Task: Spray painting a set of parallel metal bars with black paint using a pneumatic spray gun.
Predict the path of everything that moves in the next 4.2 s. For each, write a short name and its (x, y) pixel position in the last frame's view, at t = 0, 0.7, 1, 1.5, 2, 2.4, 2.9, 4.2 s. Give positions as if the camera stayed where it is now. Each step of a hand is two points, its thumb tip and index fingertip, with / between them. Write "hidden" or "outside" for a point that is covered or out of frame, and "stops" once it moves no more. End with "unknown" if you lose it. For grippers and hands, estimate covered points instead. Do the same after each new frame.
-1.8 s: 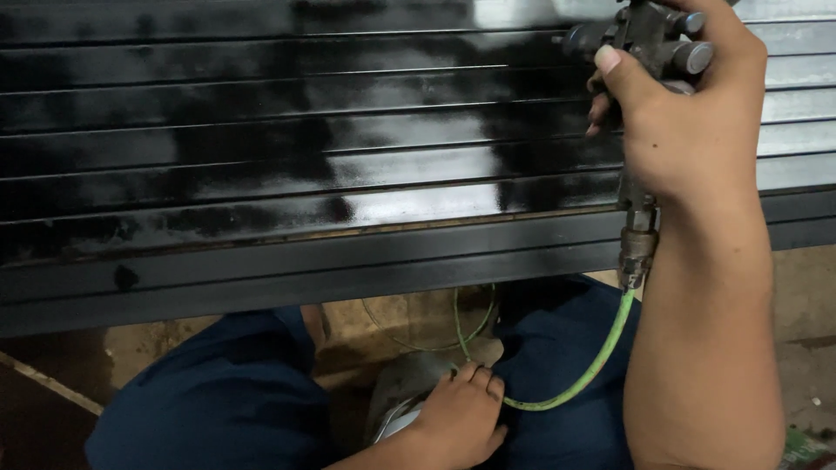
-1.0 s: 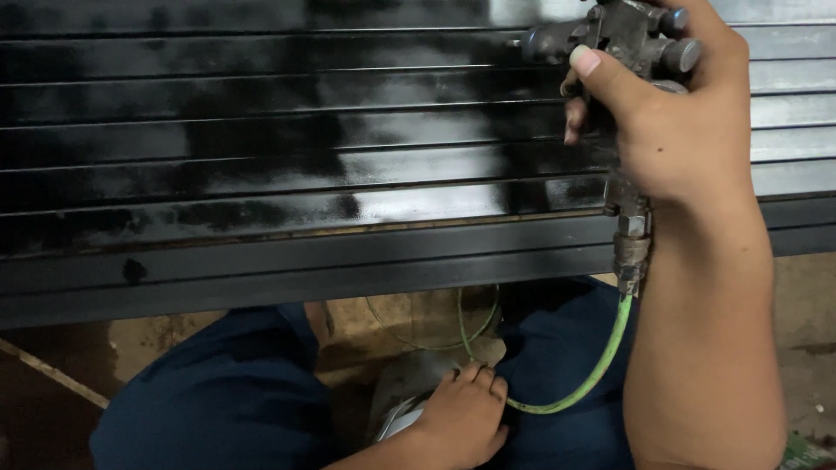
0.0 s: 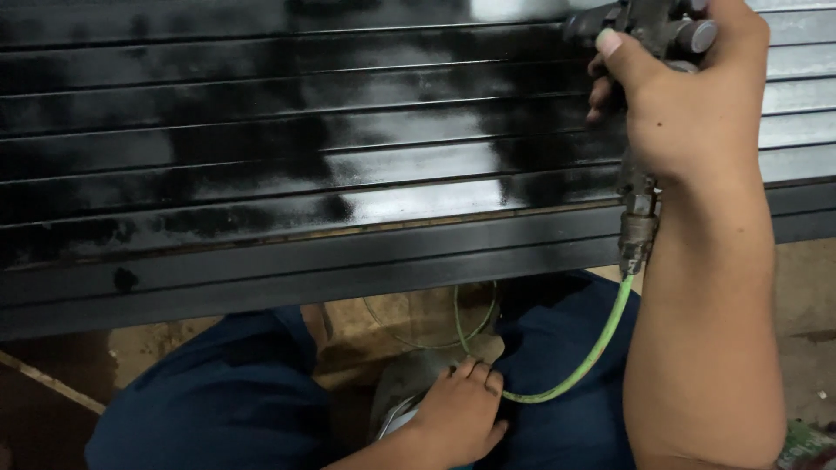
pneumatic spray gun with paint cup: (649, 33) (612, 35) (632, 31) (680, 29) (750, 22) (718, 73) (588, 193) (704, 170)
green air hose: (575, 379) (572, 384) (574, 382) (573, 373) (578, 366) (569, 364) (522, 415) (576, 322)
left hand: (506, 426)/(495, 386) (505, 430)/(495, 387) (507, 428)/(495, 388) (507, 425)/(494, 389) (512, 419)/(495, 378) (553, 399)/(542, 363) (566, 366)/(564, 295) (585, 364)/(572, 346)
right hand: (607, 32)/(637, 24) (560, 37)/(588, 39) (588, 34)/(613, 11) (646, 30)/(668, 9) outside (692, 55)/(714, 10) (570, 195)/(577, 153) (644, 178)/(645, 165)

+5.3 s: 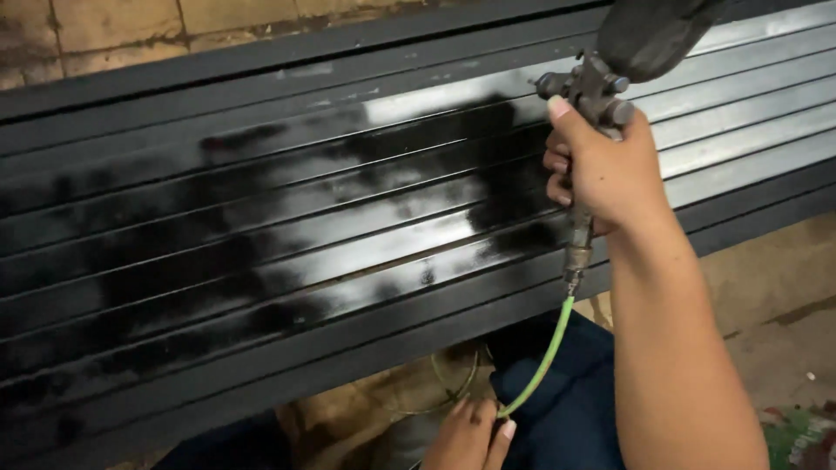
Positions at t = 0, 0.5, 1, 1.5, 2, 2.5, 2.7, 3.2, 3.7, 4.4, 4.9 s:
pneumatic spray gun with paint cup: (594, 98) (583, 94) (608, 89) (589, 94) (597, 91) (574, 96) (586, 96) (581, 101) (594, 101) (576, 109) (539, 113)
green air hose: (529, 390) (539, 393) (539, 380) (543, 390) (540, 386) (545, 393) (546, 392) (551, 396) (557, 400) (558, 406) (550, 407)
left hand: (513, 417)/(495, 427) (525, 423)/(506, 412) (528, 426)/(504, 409) (530, 431)/(510, 407) (529, 435)/(506, 406) (532, 440)/(511, 412) (534, 437)/(511, 414) (534, 444)/(511, 414) (545, 455)/(519, 427) (545, 450)/(518, 428) (536, 455)/(521, 420)
right hand: (552, 99)/(577, 129) (539, 114)/(562, 129) (571, 103)/(595, 113) (547, 113)/(571, 131) (561, 108)/(582, 118) (533, 117)/(560, 133) (545, 115)/(563, 121) (545, 121)/(571, 134) (553, 121)/(575, 135) (541, 131)/(563, 144) (504, 135)/(539, 143)

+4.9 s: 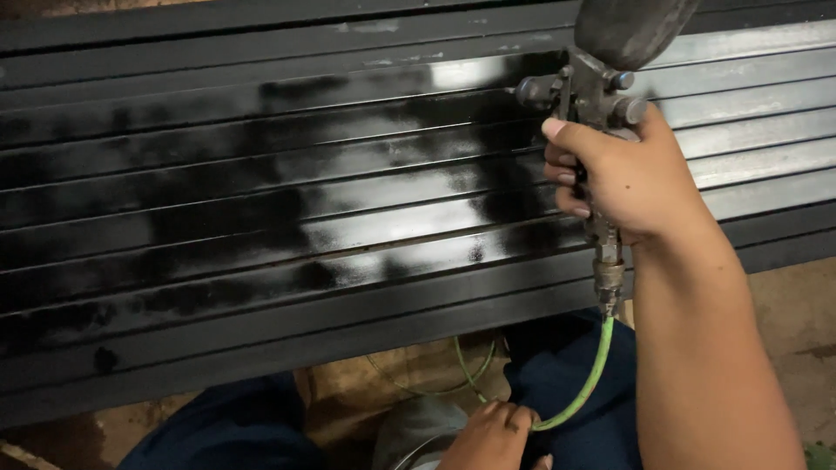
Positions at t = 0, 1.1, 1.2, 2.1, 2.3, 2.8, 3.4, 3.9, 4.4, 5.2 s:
pneumatic spray gun with paint cup: (589, 99) (525, 100) (534, 98) (610, 86) (585, 89) (534, 91) (549, 83) (595, 78) (631, 66) (574, 78)
green air hose: (573, 409) (550, 408) (552, 408) (565, 402) (562, 404) (549, 408) (550, 405) (559, 398) (564, 392) (554, 402)
left hand: (550, 457)/(535, 420) (530, 460)/(521, 429) (532, 461)/(524, 427) (540, 457)/(524, 427) stops
right hand: (548, 121)/(586, 132) (487, 125)/(514, 133) (497, 124)/(524, 127) (557, 98)/(590, 120) (538, 97)/(570, 127) (495, 97)/(523, 125) (512, 83)/(528, 124) (556, 74)/(572, 113) (587, 74)/(596, 105) (529, 83)/(548, 113)

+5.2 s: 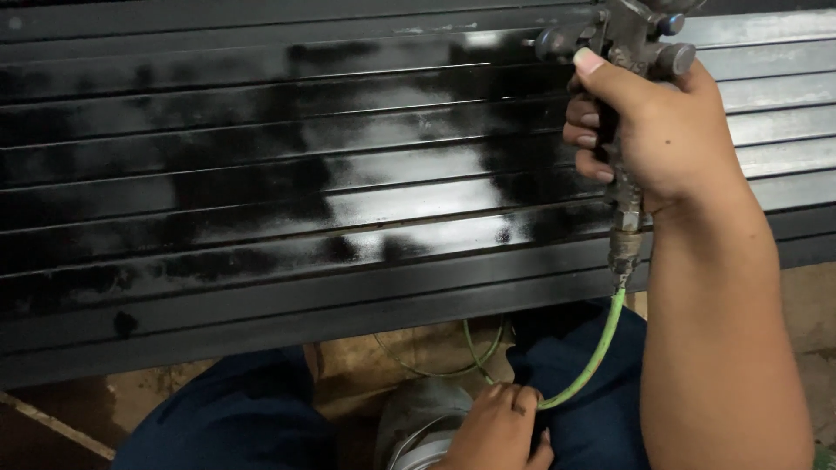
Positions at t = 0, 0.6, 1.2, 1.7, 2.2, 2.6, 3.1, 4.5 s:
pneumatic spray gun with paint cup: (628, 50) (594, 48) (619, 41) (595, 44) (631, 40) (665, 37) (716, 32) (637, 92)
green air hose: (575, 388) (566, 388) (567, 384) (565, 388) (573, 379) (576, 375) (585, 371) (581, 415)
left hand: (547, 436)/(537, 404) (541, 439)/(535, 407) (544, 436)/(532, 398) (541, 438)/(534, 400) (546, 436)/(536, 397) (549, 434)/(539, 390) (555, 432)/(538, 359) (548, 438)/(541, 416)
right hand: (578, 54)/(595, 88) (548, 58)/(564, 87) (572, 50)/(605, 77) (545, 50)/(560, 77) (585, 44)/(600, 76) (617, 39)/(629, 72) (669, 35)/(686, 67) (589, 98)/(570, 104)

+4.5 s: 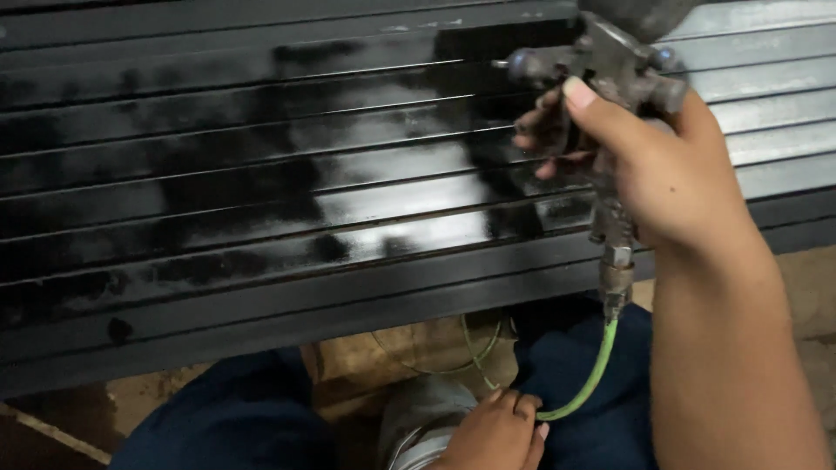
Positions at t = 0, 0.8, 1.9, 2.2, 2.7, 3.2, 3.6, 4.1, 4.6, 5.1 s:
pneumatic spray gun with paint cup: (614, 81) outside outside outside outside outside (830, 319) outside outside outside
green air hose: (575, 403) outside outside (633, 468) outside outside outside outside outside outside
left hand: (546, 428)/(539, 407) outside/(538, 448) (502, 453)/(499, 437) (519, 456)/(519, 429) (539, 455)/(537, 439) (536, 462)/(533, 442) (538, 467)/(535, 448) (536, 466)/(533, 446) (539, 453)/(539, 438) (539, 462)/(539, 443)
right hand: (567, 89)/(550, 95) outside (830, 301)/(785, 289) outside outside (830, 300)/(833, 340) (781, 317)/(789, 361) (803, 301)/(803, 329) outside (809, 292)/(816, 328)

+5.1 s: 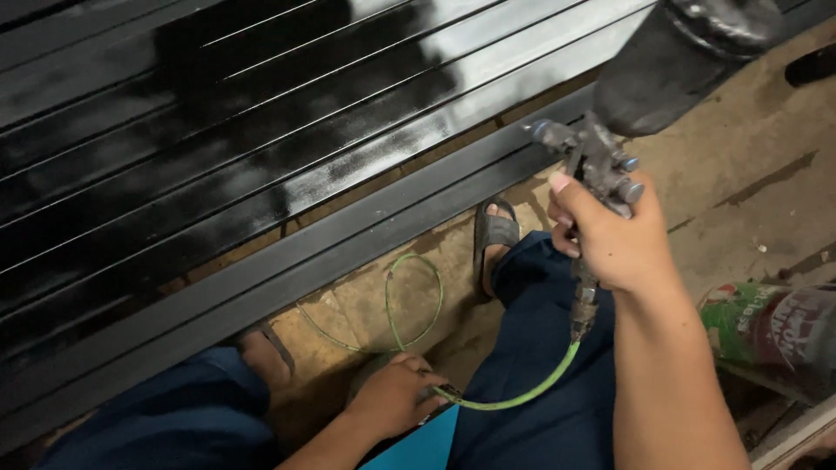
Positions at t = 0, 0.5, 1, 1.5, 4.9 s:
pneumatic spray gun with paint cup: (598, 159) (556, 181) (575, 167) (631, 141) (635, 116)
green air hose: (503, 405) (500, 416) (499, 412) (505, 395) (512, 385)
left hand: (443, 403)/(447, 386) (440, 408)/(445, 390) (441, 408)/(444, 390) (441, 401)/(448, 384) (464, 414)/(455, 355)
right hand: (558, 172)/(571, 204) (516, 198)/(534, 229) (533, 181)/(548, 204) (587, 152)/(589, 174) (598, 121)/(591, 150)

